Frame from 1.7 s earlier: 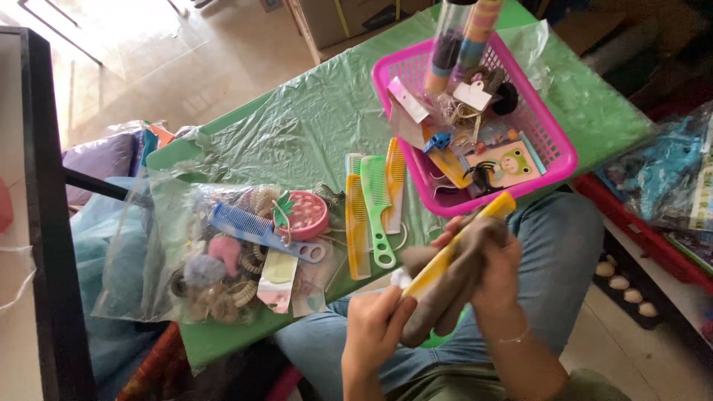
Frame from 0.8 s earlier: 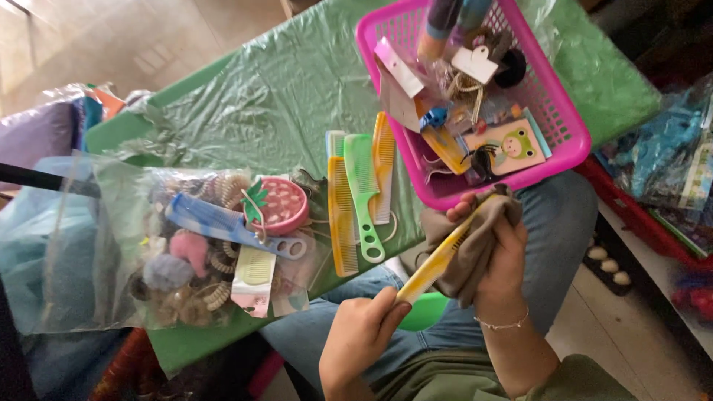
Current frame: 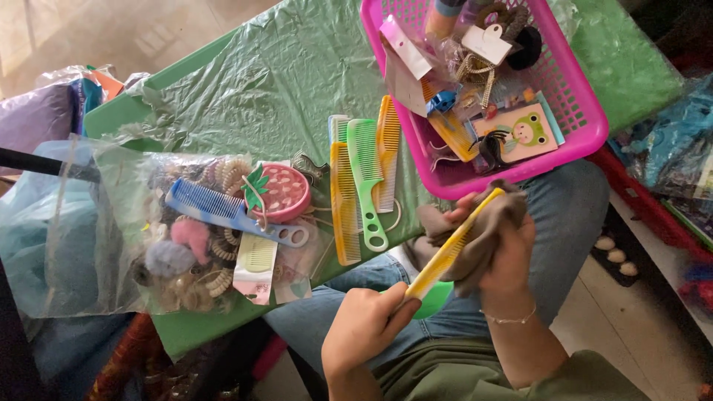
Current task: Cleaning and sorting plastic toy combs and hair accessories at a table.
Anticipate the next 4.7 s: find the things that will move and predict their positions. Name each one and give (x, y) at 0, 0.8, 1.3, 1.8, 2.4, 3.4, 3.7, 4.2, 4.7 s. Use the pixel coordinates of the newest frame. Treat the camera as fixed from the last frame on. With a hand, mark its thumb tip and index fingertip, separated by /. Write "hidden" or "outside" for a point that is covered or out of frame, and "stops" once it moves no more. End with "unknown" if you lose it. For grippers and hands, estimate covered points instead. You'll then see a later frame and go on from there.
yellow and white comb: (449, 250) (348, 226) (359, 252) (324, 263) (343, 246) (323, 251) (373, 231) (361, 244) (280, 264)
brown cloth: (479, 236) (393, 251) (387, 268) (382, 289) (392, 272) (388, 282) (410, 266) (410, 292) (381, 273)
left hand: (419, 304)/(400, 309) (368, 261)/(335, 227) (371, 260)/(367, 249) (324, 271)/(334, 256) (338, 255)/(348, 251) (312, 253)/(327, 250) (377, 242)/(387, 240) (379, 260)/(388, 252) (294, 274)/(307, 266)
right hand: (497, 207)/(481, 196) (382, 255)/(378, 223) (387, 278)/(374, 248) (384, 284)/(375, 269) (395, 268)/(382, 244) (389, 286)/(376, 267) (403, 252)/(399, 248) (403, 264)/(388, 256) (388, 256)/(378, 255)

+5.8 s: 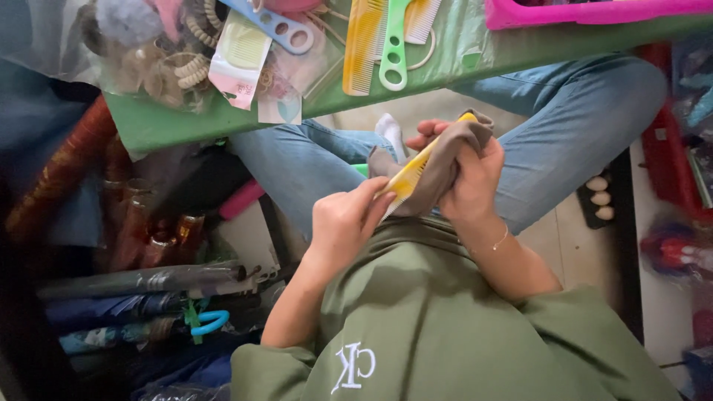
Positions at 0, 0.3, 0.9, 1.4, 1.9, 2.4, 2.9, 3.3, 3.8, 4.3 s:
yellow and white comb: (419, 166) (439, 167) (445, 137) (430, 154) (433, 142) (450, 93) (421, 94) outside outside outside
brown cloth: (442, 165) (432, 196) (429, 179) (456, 152) (451, 145) (430, 158) (419, 167) (442, 149) (636, 87) (637, 68)
left hand: (392, 196)/(386, 184) (408, 198)/(405, 192) (412, 175)/(403, 176) (406, 179)/(393, 182) (407, 173)/(396, 172) (399, 161)/(399, 158) (410, 113)/(412, 108) outside (535, 24)/outside outside
right hand: (457, 135)/(442, 130) (438, 173)/(418, 166) (423, 163)/(409, 156) (473, 124)/(462, 114) (467, 110)/(450, 105) (428, 137)/(412, 125) (412, 158)/(406, 154) (447, 132)/(437, 127) outside outside

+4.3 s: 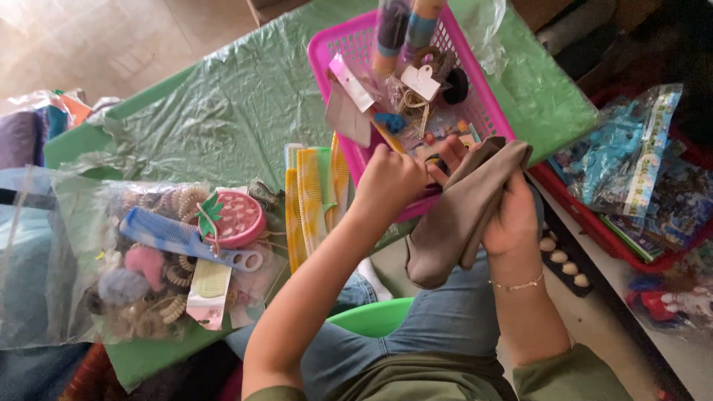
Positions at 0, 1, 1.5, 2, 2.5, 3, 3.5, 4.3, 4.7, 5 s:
brown cloth: (462, 212) (407, 268) (401, 279) (416, 266) (416, 266) (394, 275) (424, 267) (391, 285) (420, 272) (379, 297)
yellow comb: (390, 140) (390, 213) (429, 225) (408, 248) (400, 257) (400, 238) (393, 267) (395, 243) (403, 262) (376, 239)
left hand: (410, 171)/(407, 172) (374, 275)/(368, 255) (381, 290)/(380, 280) (373, 304)/(369, 294) (361, 308)/(360, 297) (368, 294)/(365, 284) (353, 311)/(362, 310) (366, 298)/(364, 306) (372, 306)/(366, 312) (359, 296)/(361, 292)
right hand: (521, 146)/(474, 142) (407, 255)/(401, 251) (395, 269)/(385, 256) (424, 236)/(405, 230) (424, 219)/(413, 214) (393, 247)/(375, 243) (442, 222)/(417, 207) (383, 271)/(364, 264) (441, 229)/(413, 226) (375, 272)/(355, 265)

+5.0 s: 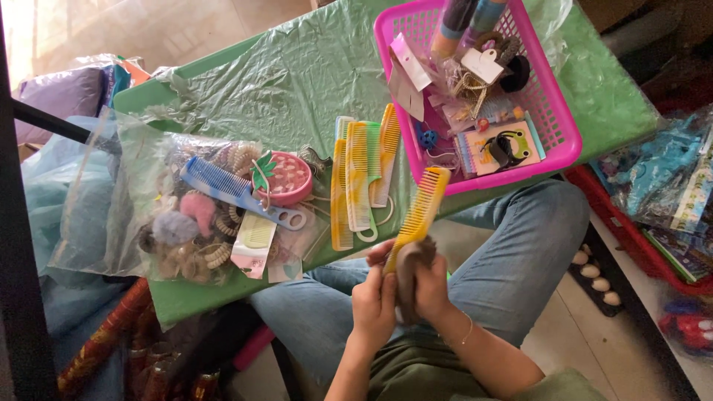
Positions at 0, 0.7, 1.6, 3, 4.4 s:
brown cloth: (412, 276) (466, 250) (405, 263) (458, 210) (388, 212)
yellow comb: (417, 219) (442, 248) (404, 212) (355, 169) (355, 169)
gold metal hair clip: (474, 91) (474, 91) (474, 91) (474, 91) (359, 217)
left hand: (392, 273)/(394, 271) (410, 288)/(398, 296) (386, 273)/(389, 277) (441, 154)/(441, 135) (372, 239)/(369, 242)
right hand: (412, 251)/(392, 243) (483, 217)/(460, 217) (393, 242)/(383, 235) (493, 154)/(476, 158) (381, 200)/(376, 182)

